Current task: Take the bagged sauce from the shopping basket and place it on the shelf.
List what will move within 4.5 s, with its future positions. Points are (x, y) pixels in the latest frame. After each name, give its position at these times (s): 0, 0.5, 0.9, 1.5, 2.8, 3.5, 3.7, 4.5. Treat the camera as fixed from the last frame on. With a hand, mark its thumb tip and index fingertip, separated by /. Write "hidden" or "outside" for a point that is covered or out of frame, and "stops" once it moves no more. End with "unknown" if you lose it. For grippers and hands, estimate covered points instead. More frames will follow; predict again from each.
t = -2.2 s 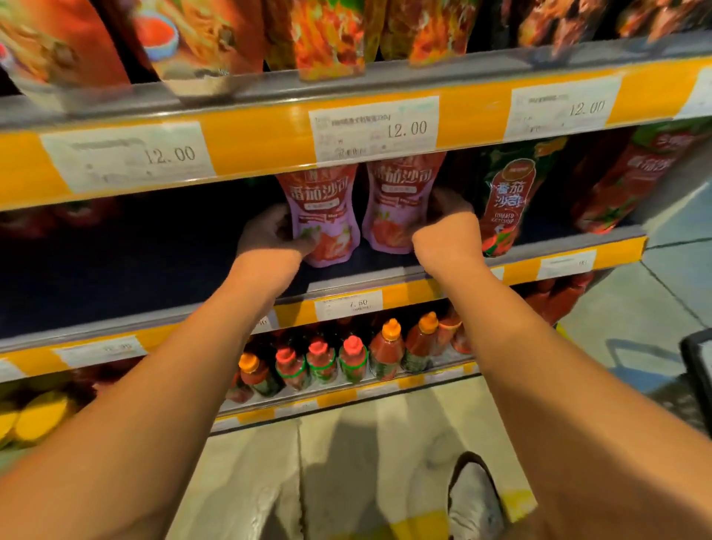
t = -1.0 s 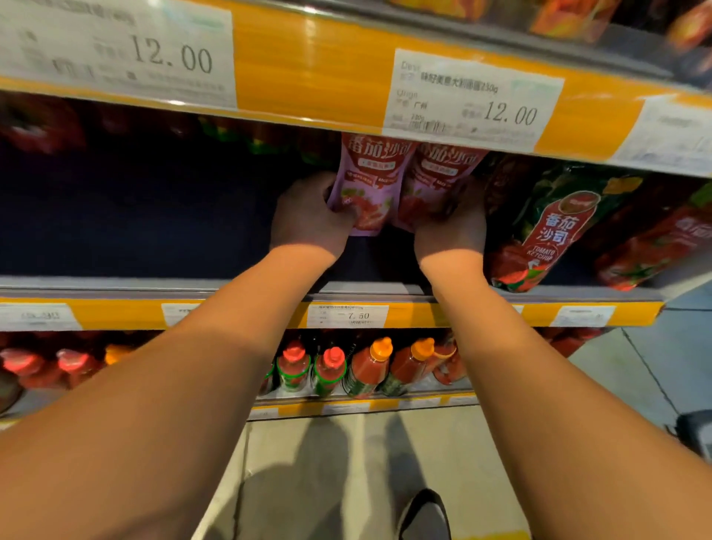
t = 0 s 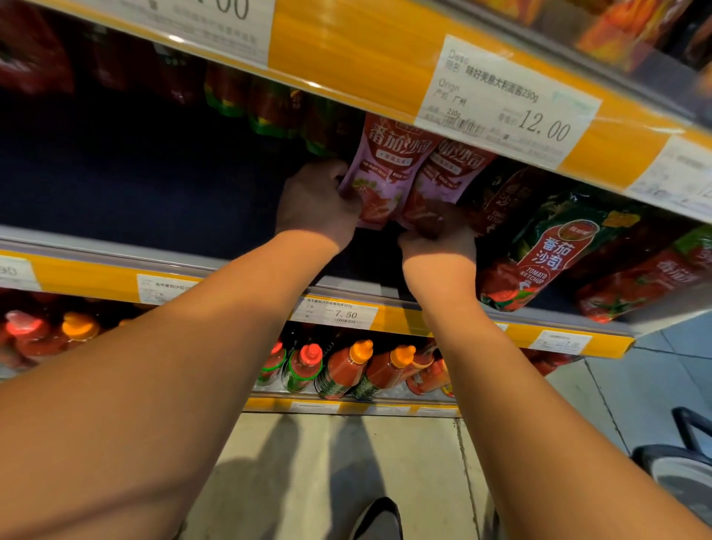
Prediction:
pink ketchup pouch: (384, 167) (393, 165) (390, 169) (381, 182) stops
left hand: (355, 190)/(355, 186) (362, 192)/(359, 178) (385, 206)/(370, 192) (305, 246)/(309, 196) unknown
right hand: (410, 229)/(414, 214) (402, 228)/(412, 214) (408, 240)/(419, 217) (300, 279)/(325, 220) unknown

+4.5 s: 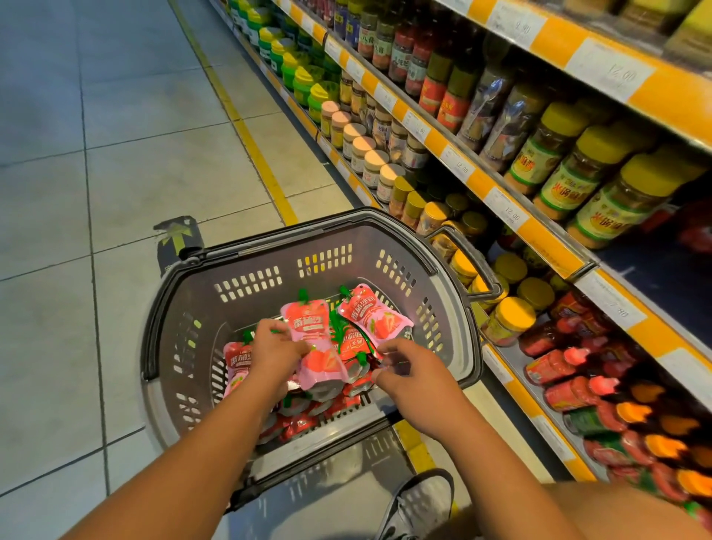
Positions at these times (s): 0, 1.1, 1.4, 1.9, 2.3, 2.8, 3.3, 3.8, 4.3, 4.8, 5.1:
pink ketchup pouch: (314, 340) (429, 342) (432, 350) (484, 379) outside outside outside outside outside outside outside
pink ketchup pouch: (237, 367) (254, 377) (260, 383) (330, 337) (573, 406) outside outside outside outside outside outside
left hand: (308, 349)/(290, 332) (272, 399)/(237, 380) (263, 392)/(249, 380) (322, 341)/(322, 333) (556, 400)/(539, 373) outside outside outside outside outside outside
right hand: (375, 369)/(376, 348) (410, 352)/(416, 333) (413, 358)/(418, 338) (464, 369)/(466, 353) outside outside outside outside outside outside outside

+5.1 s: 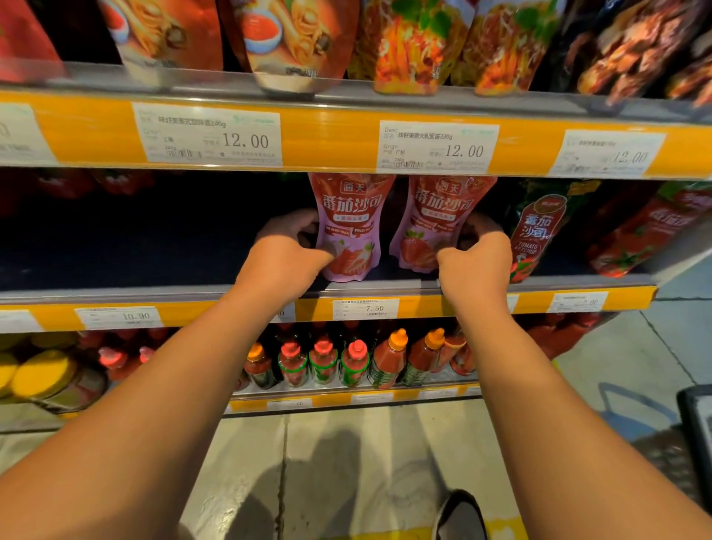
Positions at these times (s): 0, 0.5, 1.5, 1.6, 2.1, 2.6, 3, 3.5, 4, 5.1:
pink ketchup pouch: (434, 219) (439, 215) (440, 203) stops
pink ketchup pouch: (349, 225) (371, 223) (388, 207) (388, 206) (379, 213) stops
left hand: (343, 241)/(341, 219) (358, 249)/(359, 224) (382, 231)/(370, 202) (383, 237)/(368, 202) (337, 256)/(316, 216) outside outside outside outside outside
right hand: (445, 250)/(446, 234) (447, 249)/(450, 211) (439, 236)/(455, 201) (441, 240)/(451, 202) (378, 260)/(387, 257) outside outside outside outside outside

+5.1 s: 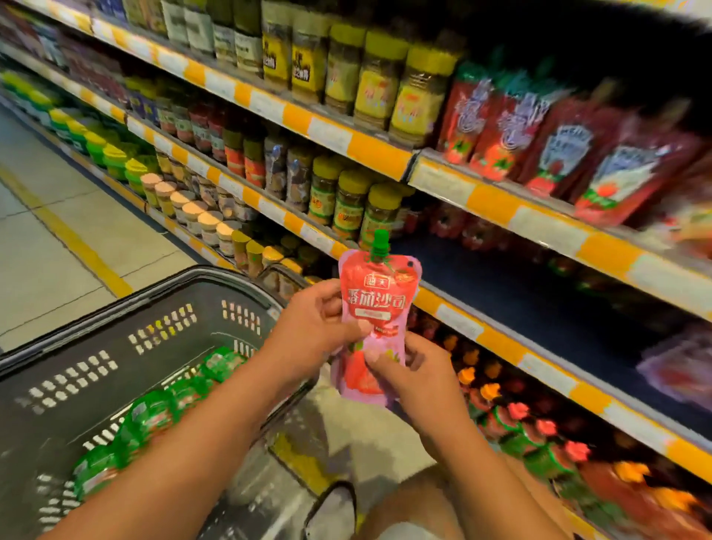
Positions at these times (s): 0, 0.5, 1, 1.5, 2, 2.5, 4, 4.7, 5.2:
pink ketchup pouch: (375, 325) (638, 418) outside outside outside outside outside hidden hidden
left hand: (370, 332)/(367, 295) (636, 410)/(637, 405) (647, 407)/(638, 389) (633, 421)/(625, 382) (629, 416)/(626, 381) (627, 418)/(632, 378) (630, 426)/(628, 392) (165, 361)/(157, 356) (105, 449)/(108, 451)
right hand: (369, 348)/(367, 338) (638, 438)/(610, 430) outside outside outside outside (702, 453)/(707, 426) (419, 370)/(408, 342) (163, 393)/(171, 359)

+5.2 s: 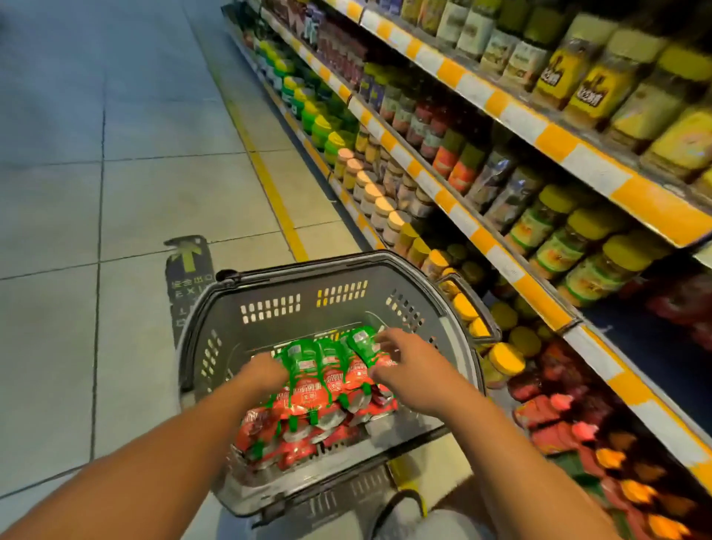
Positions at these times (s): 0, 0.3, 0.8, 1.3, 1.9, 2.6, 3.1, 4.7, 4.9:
green and red ketchup pouch: (306, 380) (306, 380) (311, 365) (364, 361) (383, 349) (389, 346) (425, 337) outside outside
green and red ketchup pouch: (258, 418) (258, 418) (258, 418) (258, 405) (257, 390) (261, 371) (296, 344) outside outside
left hand: (280, 376)/(279, 378) (306, 392)/(301, 396) (314, 383)/(311, 383) (344, 333)/(355, 352) (267, 432)/(259, 401) (259, 371)/(257, 367) (286, 332)/(285, 327) outside outside
right hand: (369, 367)/(373, 335) (339, 391)/(343, 364) (365, 390)/(360, 363) (360, 381)/(356, 357) (368, 372)/(374, 362) (375, 368)/(382, 355) (402, 358)/(409, 348) outside outside

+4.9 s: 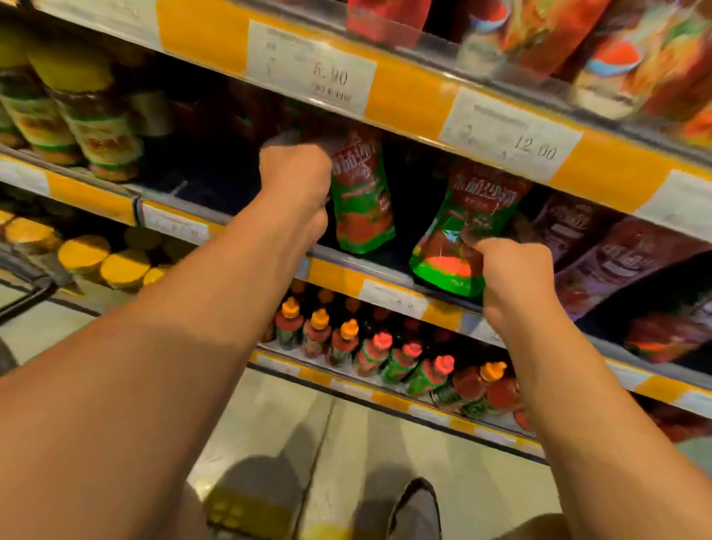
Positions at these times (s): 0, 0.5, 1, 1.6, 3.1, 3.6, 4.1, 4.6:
green and red ketchup pouch: (467, 226) (463, 211) (464, 212) (478, 183) (482, 175) (472, 183) hidden hidden
green and red ketchup pouch: (358, 191) (368, 187) (371, 187) (391, 172) (441, 163) (422, 181) (422, 181) hidden
left hand: (342, 148)/(331, 128) (380, 168)/(371, 156) (366, 212)/(356, 184) (395, 192)/(381, 169) (429, 175)/(424, 150) (358, 203)/(367, 170) outside outside
right hand: (459, 239)/(470, 245) (461, 236)/(472, 212) (450, 243)/(461, 224) (467, 210)/(494, 190) (462, 203)/(490, 183) (412, 227)/(415, 191) (91, 337)/(42, 274) outside

